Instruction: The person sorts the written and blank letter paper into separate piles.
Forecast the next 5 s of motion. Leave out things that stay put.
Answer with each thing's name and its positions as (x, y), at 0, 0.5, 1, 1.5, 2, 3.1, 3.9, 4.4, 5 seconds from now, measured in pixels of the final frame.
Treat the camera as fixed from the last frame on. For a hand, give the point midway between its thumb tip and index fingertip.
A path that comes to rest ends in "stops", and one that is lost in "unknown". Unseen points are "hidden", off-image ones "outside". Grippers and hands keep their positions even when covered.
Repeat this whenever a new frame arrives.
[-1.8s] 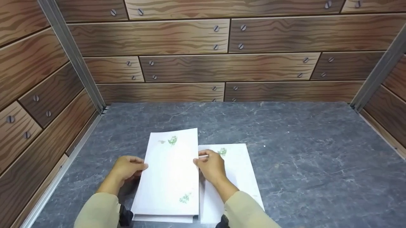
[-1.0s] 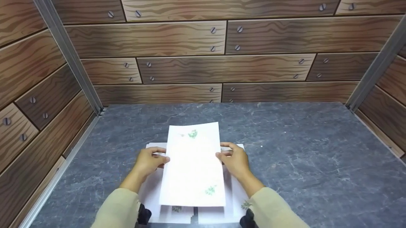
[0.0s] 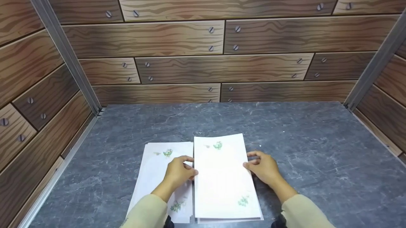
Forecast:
left hand: (202, 168) (205, 171) (204, 172) (202, 172) (196, 160) (151, 164) (148, 168) (148, 170) (151, 171)
right hand: (250, 161) (252, 163) (252, 164) (252, 164) (249, 153) (202, 156) (199, 162) stops

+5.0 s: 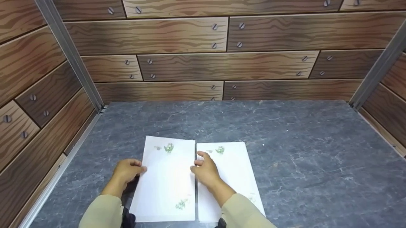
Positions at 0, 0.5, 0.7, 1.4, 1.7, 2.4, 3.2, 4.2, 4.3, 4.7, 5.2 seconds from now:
blank floral letter sheet: (166, 177) (166, 177) (166, 177) (168, 173) (179, 168) (209, 170) (227, 178) stops
left hand: (153, 169) (153, 169) (153, 170) (153, 164) (162, 159) (188, 163) (205, 168) (204, 166) (202, 165) (185, 159) (163, 161)
right hand: (201, 161) (200, 163) (199, 163) (202, 157) (212, 153) (238, 155) (254, 163) (255, 160) (255, 158) (244, 148) (219, 150)

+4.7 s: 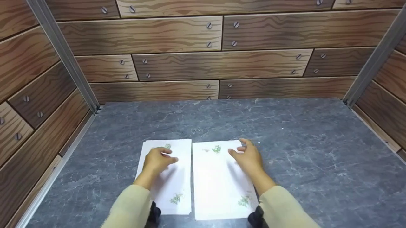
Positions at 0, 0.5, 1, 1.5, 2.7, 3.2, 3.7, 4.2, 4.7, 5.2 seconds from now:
left hand: (181, 158) (159, 160) (148, 165) (147, 166) stops
right hand: (240, 146) (215, 149) (203, 158) (198, 161) (199, 160) (198, 161) (197, 161) (196, 161) (193, 161) (191, 163)

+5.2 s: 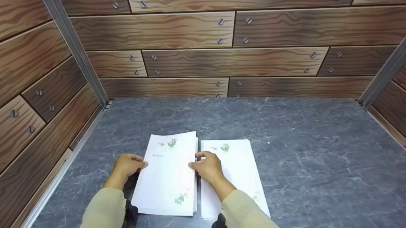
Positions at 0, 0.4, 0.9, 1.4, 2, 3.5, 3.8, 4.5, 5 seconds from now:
written floral letter sheet: (167, 172) (174, 168) (185, 163) (205, 161) (225, 170) (255, 175) (269, 176) (287, 178) (293, 177)
left hand: (153, 165) (157, 161) (167, 157) (186, 155) (204, 161) (231, 166) (244, 167) (260, 169) (264, 169)
right hand: (199, 161) (204, 158) (216, 155) (235, 152) (253, 159) (282, 165) (294, 166) (310, 167) (316, 166)

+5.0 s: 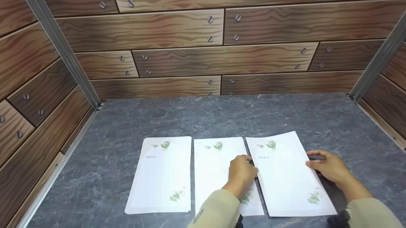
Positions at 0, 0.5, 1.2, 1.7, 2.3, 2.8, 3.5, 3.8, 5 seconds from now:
left hand: (258, 166) (259, 166) (258, 163) (233, 147) (184, 141) (155, 149) (145, 160) (144, 161) (146, 166)
right hand: (308, 160) (309, 158) (311, 156) (299, 142) (261, 134) (228, 140) (204, 152) (201, 155) (196, 158)

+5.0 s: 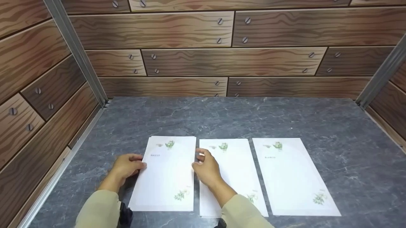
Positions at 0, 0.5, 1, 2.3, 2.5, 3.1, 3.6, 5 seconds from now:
written floral letter sheet: (167, 172) (166, 173) (166, 172) (229, 152) (239, 152) (269, 162) (288, 170) (291, 174)
left hand: (152, 163) (151, 164) (152, 161) (207, 141) (216, 142) (244, 151) (260, 159) (265, 166)
right hand: (202, 158) (200, 159) (200, 157) (259, 138) (267, 139) (294, 146) (311, 152) (315, 159)

